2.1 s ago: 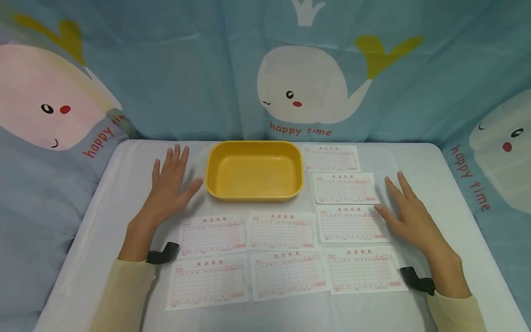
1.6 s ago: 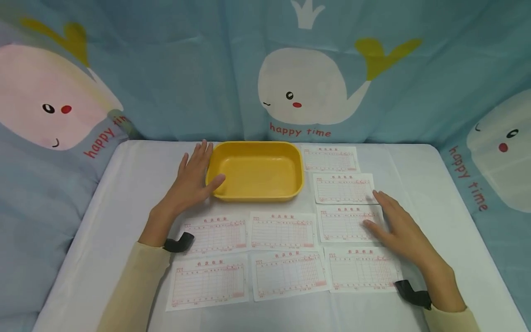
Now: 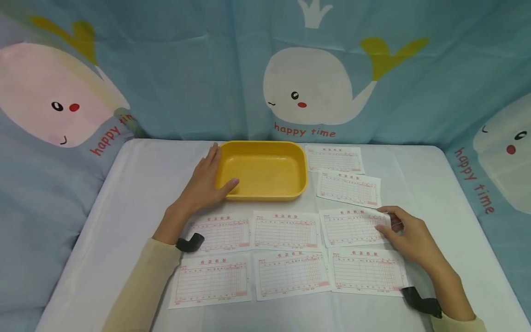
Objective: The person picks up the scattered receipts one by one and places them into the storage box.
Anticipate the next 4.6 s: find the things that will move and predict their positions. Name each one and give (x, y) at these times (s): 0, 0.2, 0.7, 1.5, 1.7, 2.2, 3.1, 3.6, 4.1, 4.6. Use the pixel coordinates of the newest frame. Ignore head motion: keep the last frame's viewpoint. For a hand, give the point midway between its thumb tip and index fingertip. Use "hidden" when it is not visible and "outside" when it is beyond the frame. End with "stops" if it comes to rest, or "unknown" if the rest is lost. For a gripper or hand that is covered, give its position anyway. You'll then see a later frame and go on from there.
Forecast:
white receipt with red print: (356, 227) (356, 227) (359, 224) (361, 196) (355, 187) (329, 171) (284, 162) (265, 162) (254, 177) (254, 177)
right hand: (375, 222) (376, 223) (382, 222) (389, 204) (383, 195) (354, 176) (307, 159) (282, 153) (276, 141) (285, 150)

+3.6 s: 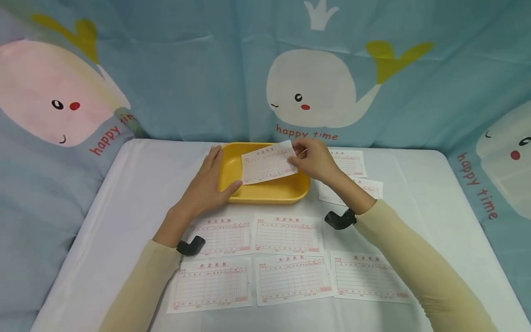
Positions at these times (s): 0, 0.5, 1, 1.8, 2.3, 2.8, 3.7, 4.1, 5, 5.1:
white receipt with red print: (269, 163) (257, 179) stops
right hand: (285, 154) (279, 143) (288, 152) (317, 209) (342, 240) (359, 251) (374, 267) (384, 273) (389, 275) (389, 275)

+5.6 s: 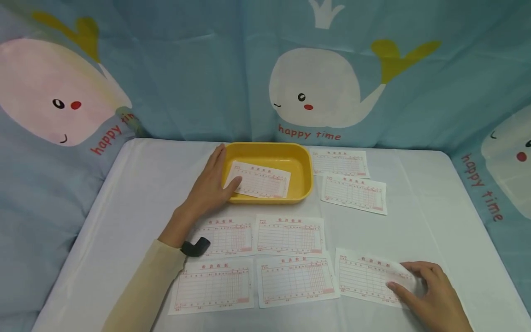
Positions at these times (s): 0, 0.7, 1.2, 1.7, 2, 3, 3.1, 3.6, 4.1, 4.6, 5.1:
white receipt with red print: (375, 278) (373, 274) (375, 273) (376, 253) (371, 242) (337, 199) (331, 197) (306, 183) (285, 170) (276, 172) (279, 176)
right hand: (392, 280) (396, 282) (403, 279) (405, 261) (402, 250) (365, 206) (358, 201) (329, 180) (305, 163) (292, 160) (293, 159)

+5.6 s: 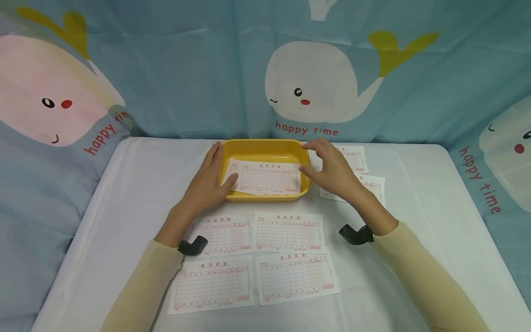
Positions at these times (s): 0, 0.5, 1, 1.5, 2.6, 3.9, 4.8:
white receipt with red print: (289, 232) (289, 232) (289, 232) (289, 232) (287, 231) (286, 232) (295, 222)
right hand: (297, 158) (304, 174) (309, 189) (304, 213) (303, 232) (307, 232) (320, 219)

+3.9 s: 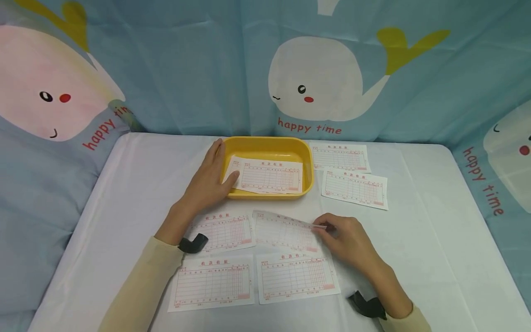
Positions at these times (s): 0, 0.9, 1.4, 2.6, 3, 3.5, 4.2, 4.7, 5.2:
white receipt with red print: (288, 231) (297, 221) (301, 221) (296, 170) (286, 166) (277, 169) (273, 162) (270, 175) (270, 175)
right hand: (309, 231) (323, 219) (331, 219) (326, 171) (313, 161) (298, 159) (289, 142) (288, 131) (289, 156)

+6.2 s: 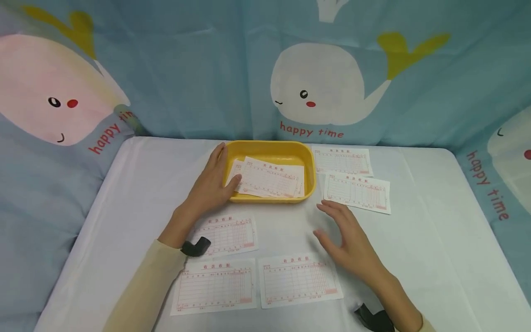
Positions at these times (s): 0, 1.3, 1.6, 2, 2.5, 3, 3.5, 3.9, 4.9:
white receipt with red print: (300, 279) (300, 279) (300, 279) (298, 278) (299, 280) (301, 281) (308, 277) (314, 279) (320, 230)
right hand: (311, 221) (313, 269) (314, 268) (316, 268) (316, 276) (324, 279) (333, 277) (338, 271) (348, 223)

